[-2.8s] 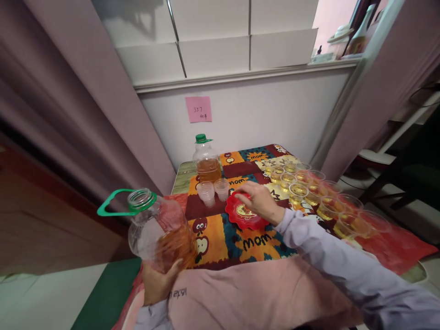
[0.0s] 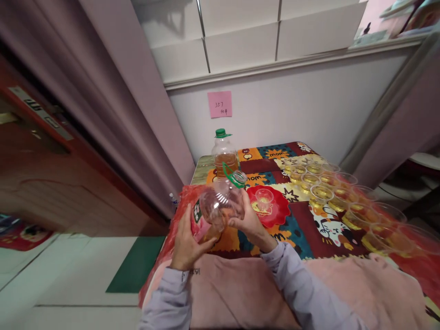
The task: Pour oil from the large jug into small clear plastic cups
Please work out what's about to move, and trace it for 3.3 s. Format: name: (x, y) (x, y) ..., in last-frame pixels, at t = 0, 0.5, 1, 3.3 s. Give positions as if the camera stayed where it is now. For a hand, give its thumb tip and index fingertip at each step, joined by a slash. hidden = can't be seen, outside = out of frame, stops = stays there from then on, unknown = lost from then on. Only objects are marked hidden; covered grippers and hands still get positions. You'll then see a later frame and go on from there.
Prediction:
left hand: (215, 236)/(190, 204) (185, 216)/(192, 213) unknown
right hand: (228, 221)/(235, 185) (234, 216)/(241, 187) (238, 209)/(245, 187) (246, 202)/(243, 194)

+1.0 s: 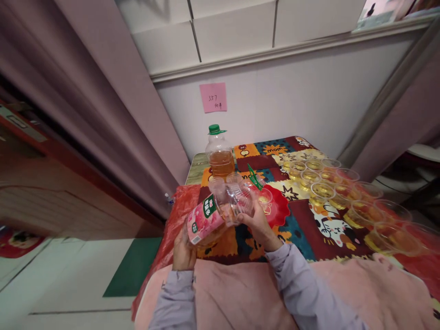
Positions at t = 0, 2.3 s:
right hand: (236, 214)/(243, 187) (244, 205)/(240, 196)

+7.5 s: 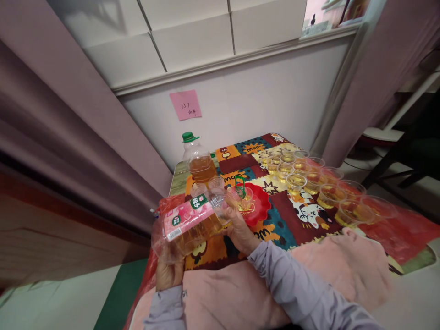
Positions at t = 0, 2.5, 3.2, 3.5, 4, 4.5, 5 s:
large open oil jug with pink label: (194, 221) (194, 221) (196, 225) (191, 226) (188, 229) stops
small clear plastic cup: (245, 199) (245, 199) (245, 199) (245, 199) (245, 199) (244, 197) (252, 192)
right hand: (226, 207)/(220, 200) (226, 207)/(221, 199) (206, 225)/(218, 196) (184, 243)/(201, 199) (216, 215)/(221, 185) (241, 204)/(241, 183) (250, 195)/(249, 174)

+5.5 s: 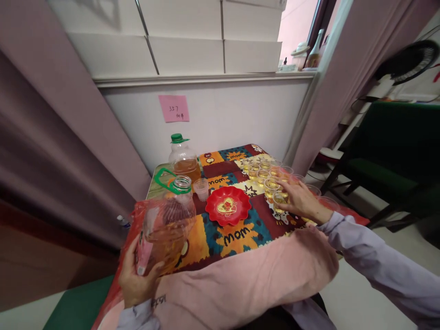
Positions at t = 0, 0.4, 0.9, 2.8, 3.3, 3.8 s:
small clear plastic cup: (280, 199) (281, 196) (281, 197) (270, 196) stops
right hand: (276, 203)/(274, 182) (277, 199)/(278, 180) (278, 197)/(280, 185) (184, 195)/(184, 198) (228, 199)/(230, 202) (232, 206)/(227, 204)

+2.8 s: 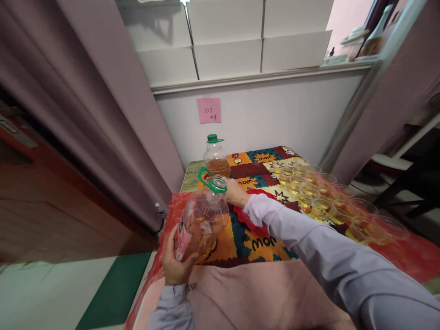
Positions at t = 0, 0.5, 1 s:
right hand: (216, 191)/(216, 193) (258, 200)/(260, 203) (262, 207)/(256, 205)

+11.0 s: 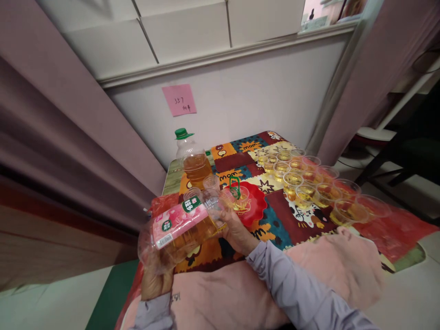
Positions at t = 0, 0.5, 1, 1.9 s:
right hand: (219, 211)/(216, 199) (219, 211)/(216, 200) (217, 213)/(217, 198) (168, 263)/(190, 206)

